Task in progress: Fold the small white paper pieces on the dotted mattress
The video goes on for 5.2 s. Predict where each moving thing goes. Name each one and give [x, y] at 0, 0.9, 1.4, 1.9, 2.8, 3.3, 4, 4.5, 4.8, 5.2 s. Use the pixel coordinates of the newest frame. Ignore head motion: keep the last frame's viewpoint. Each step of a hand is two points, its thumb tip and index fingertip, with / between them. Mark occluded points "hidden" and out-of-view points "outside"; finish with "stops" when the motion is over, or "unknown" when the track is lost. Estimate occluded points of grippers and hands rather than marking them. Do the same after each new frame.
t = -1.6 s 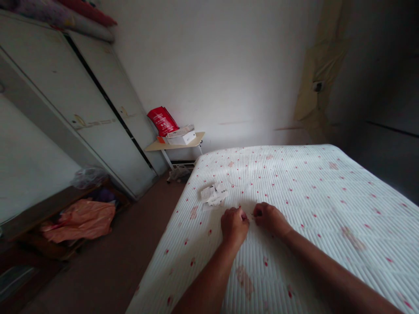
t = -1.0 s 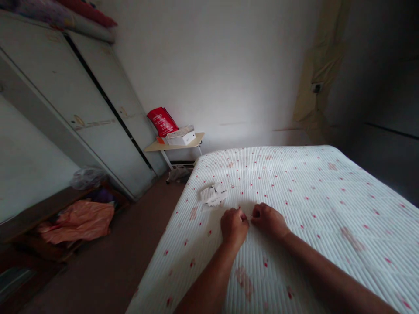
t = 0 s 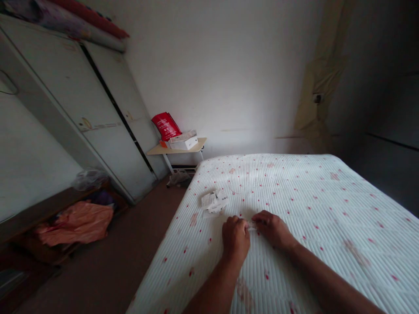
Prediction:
left hand: [244, 229]/[247, 230] [250, 232]/[249, 233] [251, 232]/[250, 233] [259, 236]/[254, 233] [249, 229]/[251, 227] [247, 227]/[249, 231] [249, 232]/[251, 234] stops
right hand: [260, 222]/[253, 221] [261, 227]/[252, 229] [260, 224]/[251, 221] [264, 228]/[253, 227] [259, 225]/[254, 229] [257, 227]/[255, 233] stops

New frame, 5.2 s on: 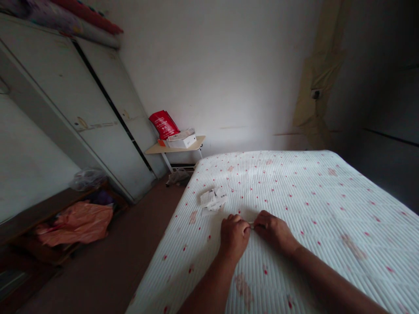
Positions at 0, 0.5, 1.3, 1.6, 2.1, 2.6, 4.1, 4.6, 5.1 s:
right hand: [259, 225]/[256, 231] [259, 223]/[257, 227] [258, 224]/[257, 225] [260, 225]/[257, 225] [253, 223]/[258, 225] [257, 224]/[258, 224] [260, 224]/[253, 224] [254, 220]/[255, 220] [257, 221]/[257, 219]

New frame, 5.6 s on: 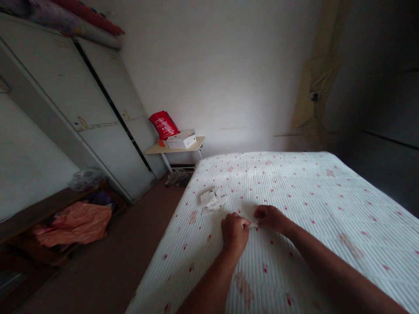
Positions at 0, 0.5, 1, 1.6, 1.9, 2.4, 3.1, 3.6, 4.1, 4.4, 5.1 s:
small folded white paper piece: [253, 224] [253, 223] [254, 222] [251, 222] [248, 221] [244, 222] [246, 223] [249, 220] [249, 200] [250, 208] [253, 215]
left hand: [245, 225]/[249, 227] [246, 224]/[249, 225] [246, 221]/[247, 222] [244, 221]/[246, 222] [243, 222]/[244, 223] [233, 224]/[237, 222] [240, 226]/[241, 223] [241, 223]/[245, 221] [251, 207]/[251, 207] [248, 209]/[249, 210] [251, 214]/[252, 218]
right hand: [261, 224]/[257, 221] [258, 220]/[258, 223] [259, 219]/[257, 219] [260, 225]/[256, 220] [260, 225]/[250, 219] [256, 225]/[250, 227] [259, 225]/[249, 220] [255, 222]/[254, 226] [253, 204]/[253, 211] [252, 209]/[252, 216] [255, 208]/[255, 213]

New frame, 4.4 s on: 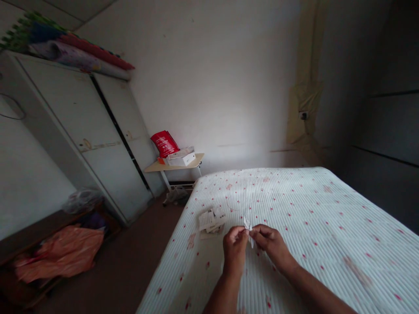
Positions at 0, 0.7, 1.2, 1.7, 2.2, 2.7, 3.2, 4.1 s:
small folded white paper piece: [249, 229] [253, 237] [253, 240] [250, 236] [251, 235] [252, 230] stops
left hand: [247, 230]/[248, 231] [250, 236]/[252, 241] [251, 236]/[253, 242] [250, 236]/[250, 244] [249, 237]/[250, 244] [251, 239]/[252, 237] stops

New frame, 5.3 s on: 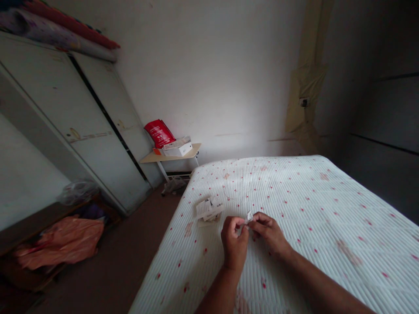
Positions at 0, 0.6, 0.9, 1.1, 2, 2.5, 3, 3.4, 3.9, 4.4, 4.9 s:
right hand: [249, 222]/[255, 227] [249, 221]/[255, 226] [248, 222]/[254, 226] [248, 223]/[254, 227] [250, 223]/[253, 227] [255, 228]/[248, 225] [250, 226]/[246, 226] [250, 227]/[245, 227] [254, 229]/[247, 227] [247, 225]/[249, 228] [248, 225]/[249, 228]

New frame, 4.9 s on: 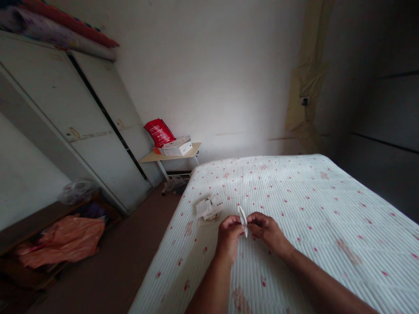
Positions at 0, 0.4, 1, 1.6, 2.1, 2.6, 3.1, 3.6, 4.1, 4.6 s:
right hand: [248, 224]/[249, 227] [249, 223]/[251, 225] [247, 224]/[250, 230] [246, 223]/[251, 227] [248, 220]/[251, 227] [247, 226]/[247, 230] [251, 229]/[241, 227] [252, 220]/[249, 214] [249, 225]/[247, 218] [248, 223]/[252, 224]

